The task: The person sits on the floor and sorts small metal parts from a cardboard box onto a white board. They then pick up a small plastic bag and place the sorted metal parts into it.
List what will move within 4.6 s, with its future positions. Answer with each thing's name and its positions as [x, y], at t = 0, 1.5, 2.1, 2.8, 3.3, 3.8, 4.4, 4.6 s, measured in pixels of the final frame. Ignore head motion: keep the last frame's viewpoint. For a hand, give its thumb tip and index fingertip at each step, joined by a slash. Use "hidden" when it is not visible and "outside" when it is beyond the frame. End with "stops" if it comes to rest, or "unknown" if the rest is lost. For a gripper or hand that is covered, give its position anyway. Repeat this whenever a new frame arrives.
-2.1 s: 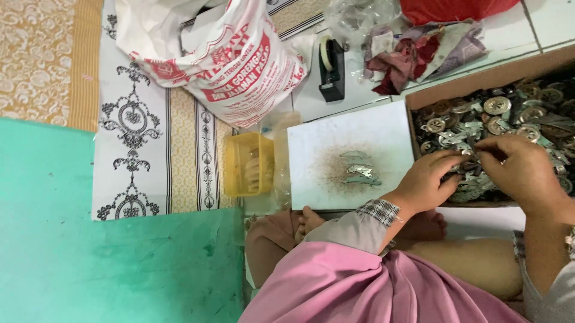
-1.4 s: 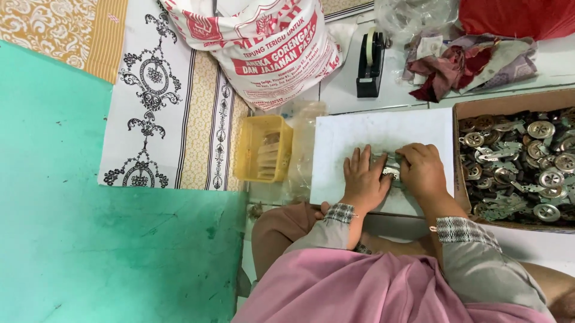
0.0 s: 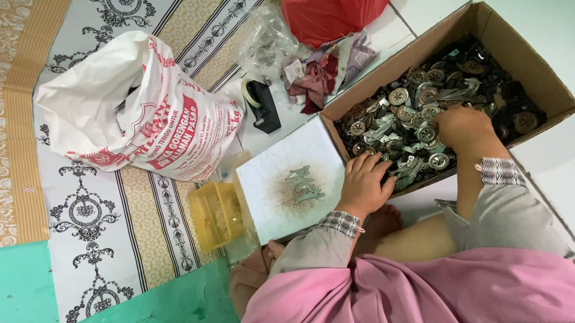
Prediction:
flat silver metal lever: hidden hidden hidden hidden [321, 174] [300, 188] stops
left hand: [393, 177]/[389, 162] [390, 174]/[384, 171] [388, 172]/[381, 171] [387, 174]/[384, 164] [318, 192]/[310, 182] [294, 198]/[293, 195] [300, 198]/[294, 188] [315, 198]/[311, 187]
right hand: [452, 132]/[439, 130] [380, 130]/[379, 130] [383, 132]/[380, 132] [391, 142]/[389, 137] [334, 177]/[331, 171] [311, 184]/[310, 183] [315, 177]/[310, 170] [333, 168]/[329, 161]

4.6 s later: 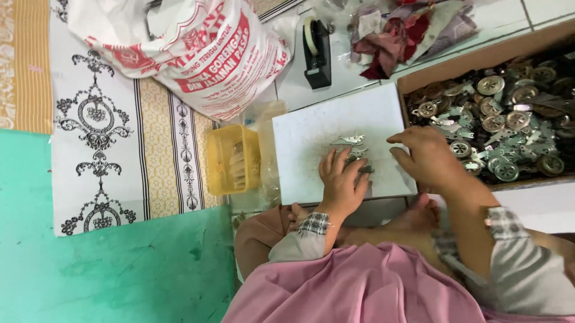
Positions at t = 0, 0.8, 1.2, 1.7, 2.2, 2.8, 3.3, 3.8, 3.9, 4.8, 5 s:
flat silver metal lever: hidden hidden hidden [352, 168] [345, 184] stops
left hand: [366, 173]/[365, 161] [444, 156]/[433, 153] [437, 156]/[445, 131] [348, 205]/[344, 185] [349, 196]/[344, 177] [355, 214]/[355, 215] [362, 244]/[356, 240] [360, 270]/[354, 258] [350, 269]/[346, 262] [270, 194]/[277, 187] [276, 195]/[280, 184]
right hand: [397, 148]/[393, 139] [460, 137]/[448, 130] [455, 142]/[455, 139] [372, 162]/[370, 157] [367, 170]/[361, 168] [369, 210]/[375, 213] [372, 233]/[390, 223] [341, 288]/[365, 282] [339, 280]/[362, 275] [287, 196]/[286, 188] [298, 191]/[291, 179]

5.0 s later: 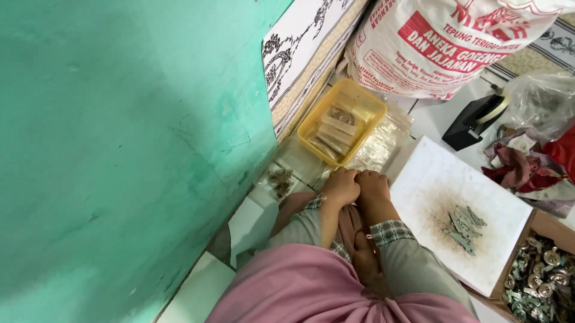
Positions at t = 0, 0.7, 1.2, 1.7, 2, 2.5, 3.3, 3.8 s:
small clear plastic bag: hidden hidden hidden hidden hidden hidden [364, 193] [417, 257]
left hand: [356, 184]/[357, 176] [357, 185]/[357, 178] [359, 182]/[357, 176] [362, 182]/[360, 175] [363, 181]/[361, 175] [363, 182]/[359, 175] [360, 201]/[370, 183] [390, 249]/[410, 251]
right hand: [359, 193]/[361, 177] [359, 190]/[360, 189] [360, 194]/[361, 195] [359, 193]/[361, 193] [356, 191]/[358, 191] [356, 192]/[358, 192] [362, 232]/[367, 217] [449, 257]/[474, 236]

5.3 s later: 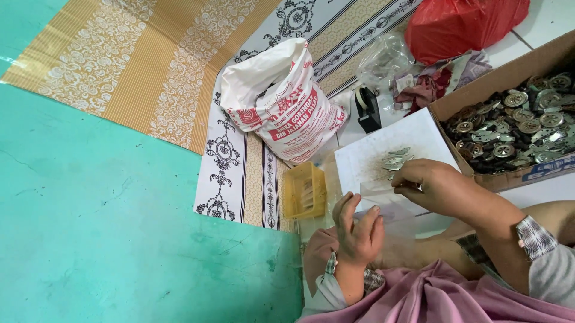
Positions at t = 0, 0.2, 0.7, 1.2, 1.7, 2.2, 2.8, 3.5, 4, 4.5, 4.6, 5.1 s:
small clear plastic bag: [377, 199] [382, 205] [382, 202] [371, 211] [372, 202] [380, 203] [380, 203] [383, 195] [375, 196] [344, 172] [337, 170] [335, 167]
flat silver metal lever: hidden hidden hidden [402, 174] [402, 174] [402, 175] [375, 178] hidden hidden hidden hidden hidden
left hand: [378, 216]/[374, 207] [377, 201]/[377, 193] [365, 192]/[362, 193] [341, 194]/[340, 196] [355, 197]/[356, 196] [369, 208]/[367, 208] [371, 207]/[368, 207] [370, 196]/[370, 196] [361, 199]/[363, 199] [324, 167]/[323, 167] [324, 162]/[324, 163] [325, 172]/[327, 172]
right hand: [397, 191]/[395, 188] [398, 195]/[395, 195] [389, 210]/[384, 166] [404, 215]/[401, 210] [418, 179]/[418, 175] [418, 177]/[420, 171] [387, 171]/[382, 169] [395, 167]/[387, 166] [413, 179]/[415, 176] [419, 180]/[421, 174] [417, 179]/[418, 173] [414, 180]/[417, 175]

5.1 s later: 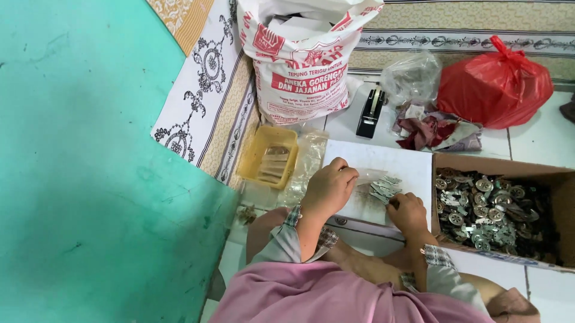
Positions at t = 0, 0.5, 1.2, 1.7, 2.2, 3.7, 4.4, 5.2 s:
small clear plastic bag: [368, 178] [366, 185] [365, 189] [370, 184] [367, 184] [365, 188] [350, 187] [365, 184]
flat silver metal lever: [381, 197] [380, 197] [340, 176] hidden hidden hidden hidden hidden
flat silver metal lever: hidden hidden hidden hidden hidden [375, 185] [347, 183] hidden
left hand: [354, 177]/[355, 177] [350, 178]/[352, 180] [355, 182]/[355, 182] [353, 174]/[357, 175] [352, 174]/[354, 176] [348, 186]/[352, 184] [342, 185]/[344, 183] [346, 183]/[350, 182]
right hand: [390, 206]/[393, 201] [395, 206]/[397, 201] [371, 176]/[367, 174] [405, 192]/[410, 193] [389, 210]/[397, 207] [398, 195]/[389, 190] [351, 187]/[351, 181] [405, 185]/[407, 181]

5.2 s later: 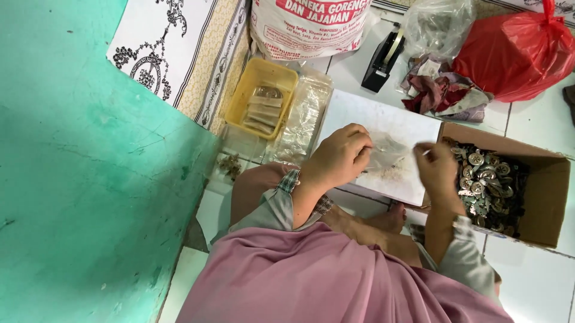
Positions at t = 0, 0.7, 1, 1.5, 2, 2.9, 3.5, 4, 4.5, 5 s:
small clear plastic bag: [388, 151] [383, 148] [382, 152] [373, 160] [404, 157] [392, 146] [389, 159] [393, 152] [392, 147] [401, 151]
flat silver metal lever: hidden hidden [413, 147] [371, 147] hidden hidden hidden hidden hidden hidden
left hand: [366, 146]/[370, 146] [362, 148]/[365, 149] [364, 152]/[367, 149] [367, 155]/[369, 154] [381, 149]/[388, 149] [372, 144]/[374, 145] [375, 153]/[377, 155] [371, 148]/[374, 151] [372, 144]/[373, 150] [379, 144]/[381, 149]
right hand: [414, 150]/[417, 146] [391, 162]/[395, 164] [437, 149]/[435, 147] [383, 145]/[380, 146] [439, 144]/[433, 141] [399, 161]/[405, 160] [406, 152]/[405, 150] [407, 154]/[411, 152] [389, 157]/[399, 157] [386, 155]/[392, 156]

